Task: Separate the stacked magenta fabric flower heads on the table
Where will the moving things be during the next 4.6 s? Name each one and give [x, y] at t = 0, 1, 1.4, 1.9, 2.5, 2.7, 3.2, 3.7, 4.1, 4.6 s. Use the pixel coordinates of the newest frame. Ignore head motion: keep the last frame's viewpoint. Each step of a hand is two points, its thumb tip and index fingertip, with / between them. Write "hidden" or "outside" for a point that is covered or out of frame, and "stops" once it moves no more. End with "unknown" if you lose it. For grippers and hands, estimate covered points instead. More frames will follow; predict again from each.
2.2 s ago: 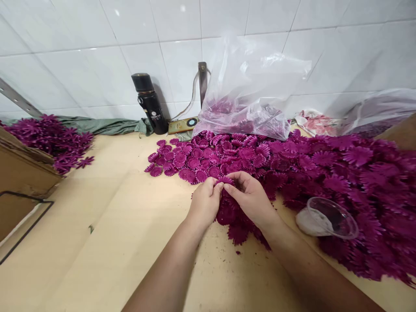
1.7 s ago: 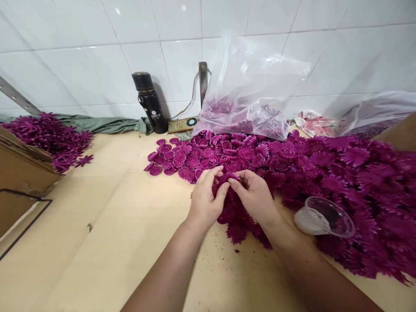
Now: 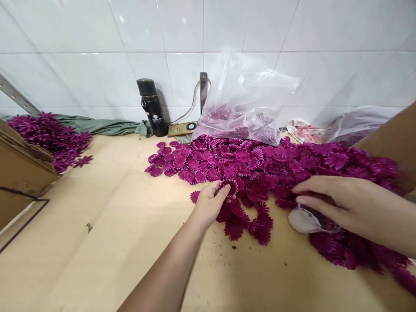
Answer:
stack of magenta fabric flower heads: [229, 186] [231, 183] [231, 188] [228, 191] [233, 187] [231, 196] [238, 187] [231, 193] [234, 190] [238, 185]
left hand: [234, 184]/[230, 193] [231, 188]/[230, 181] [238, 194]/[238, 185] [190, 169]/[192, 172] [236, 189]/[236, 189] [205, 171]/[205, 177] [219, 183]/[219, 173] [222, 179]/[220, 183] [203, 176]/[199, 168] [239, 193]/[237, 180]
right hand: [292, 196]/[291, 193] [233, 178]/[242, 191] [232, 179]/[238, 192] [227, 191]/[228, 194] [232, 184]/[238, 194] [227, 195]/[226, 197] [238, 181]/[245, 194] [227, 193]/[229, 197] [234, 188]/[232, 187] [237, 181]/[245, 193]

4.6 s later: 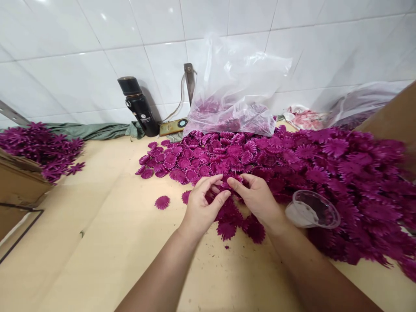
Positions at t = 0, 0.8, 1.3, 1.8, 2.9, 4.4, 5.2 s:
stack of magenta fabric flower heads: [226, 183] [229, 185] [219, 190] [217, 185] [228, 187] [217, 189] [219, 191]
left hand: [228, 191]/[226, 177] [207, 181]/[206, 173] [220, 184]/[216, 185] [224, 185]/[221, 184] [208, 180]/[201, 164] [222, 190]/[223, 189] [205, 180]/[204, 174]
right hand: [224, 179]/[236, 191] [225, 178]/[234, 191] [219, 188]/[221, 192] [221, 186]/[232, 198] [223, 180]/[238, 194] [219, 183]/[227, 197] [219, 190]/[218, 193]

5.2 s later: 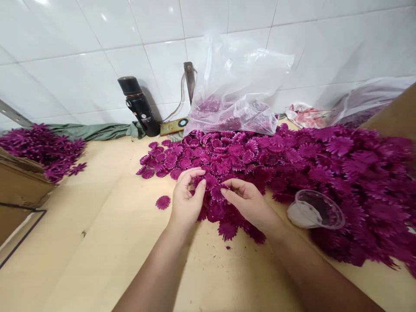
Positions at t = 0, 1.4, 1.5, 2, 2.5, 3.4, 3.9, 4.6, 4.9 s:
stack of magenta fabric flower heads: [220, 192] [233, 183] [231, 183] [220, 190] [221, 189] [222, 187] [215, 193] [221, 188] [215, 190]
left hand: [206, 180]/[205, 174] [201, 179]/[200, 174] [208, 182]/[209, 178] [216, 185]/[214, 185] [221, 188]/[224, 189] [227, 192]/[227, 186] [198, 176]/[196, 179] [228, 192]/[230, 190] [211, 179]/[205, 183]
right hand: [220, 190]/[219, 193] [227, 181]/[232, 188] [226, 182]/[234, 192] [217, 190]/[223, 198] [220, 187]/[229, 198] [222, 183]/[235, 196] [217, 194]/[221, 197] [222, 182]/[233, 195] [216, 193]/[220, 198]

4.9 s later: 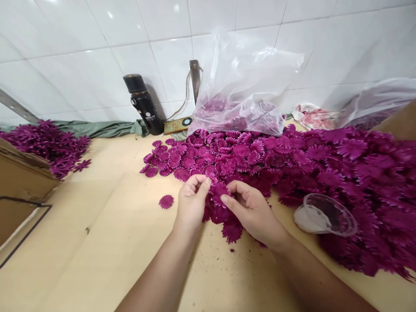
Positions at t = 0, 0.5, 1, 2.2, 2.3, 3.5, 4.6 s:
stack of magenta fabric flower heads: [220, 192] [226, 192] [229, 189] [227, 189] [225, 188] [226, 188] [221, 191]
left hand: [216, 180]/[210, 184] [197, 173]/[192, 167] [234, 194]/[233, 184] [233, 194]/[235, 188] [228, 190]/[228, 186] [226, 187]/[225, 186] [218, 182]/[219, 191]
right hand: [221, 194]/[225, 199] [226, 192]/[225, 194] [227, 183]/[236, 196] [227, 183]/[237, 197] [225, 186]/[229, 196] [226, 189]/[227, 196] [226, 190]/[229, 201]

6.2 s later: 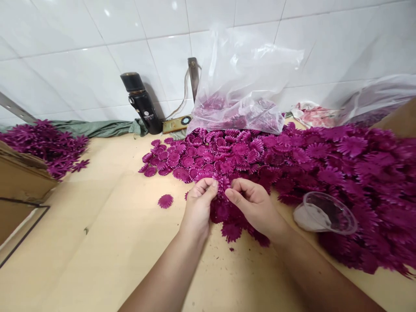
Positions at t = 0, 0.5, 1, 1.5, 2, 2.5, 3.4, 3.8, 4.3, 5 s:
stack of magenta fabric flower heads: [224, 187] [237, 179] [227, 184] [223, 181] [219, 185] [226, 183] [235, 183] [230, 185] [220, 180] [224, 188]
left hand: [224, 183]/[216, 190] [208, 174]/[207, 180] [234, 188]/[230, 187] [228, 183]/[213, 193] [231, 185]/[211, 197] [222, 178]/[218, 187] [232, 191]/[233, 182] [233, 189]/[229, 192] [219, 180]/[216, 176] [227, 185]/[226, 187]
right hand: [224, 187]/[238, 201] [234, 181]/[236, 180] [225, 187]/[225, 182] [228, 186]/[229, 182] [226, 191]/[220, 182] [235, 184]/[234, 186] [231, 184]/[238, 190] [225, 188]/[239, 197] [230, 187]/[229, 181] [227, 193]/[222, 181]

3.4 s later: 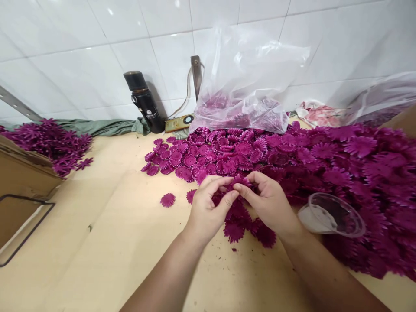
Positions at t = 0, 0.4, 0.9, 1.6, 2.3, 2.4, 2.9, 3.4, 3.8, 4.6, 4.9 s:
stack of magenta fabric flower heads: [238, 183] [233, 185] [223, 180] [226, 188] [225, 188] [224, 188] [231, 187] [230, 189] [220, 188] [224, 187] [226, 189]
left hand: [235, 191]/[236, 182] [236, 189]/[232, 192] [222, 179]/[218, 176] [230, 185]/[229, 186] [228, 182]/[222, 194] [227, 181]/[220, 196] [234, 186]/[230, 196] [233, 186]/[219, 194] [219, 176]/[213, 183] [230, 182]/[221, 194] [229, 182]/[219, 194]
right hand: [234, 184]/[241, 190] [228, 188]/[242, 197] [233, 187]/[232, 181] [230, 193]/[224, 180] [222, 196]/[221, 183] [221, 198]/[220, 184] [237, 182]/[234, 181] [229, 190]/[232, 186] [235, 198]/[225, 204] [229, 186]/[228, 174] [223, 193]/[221, 188]

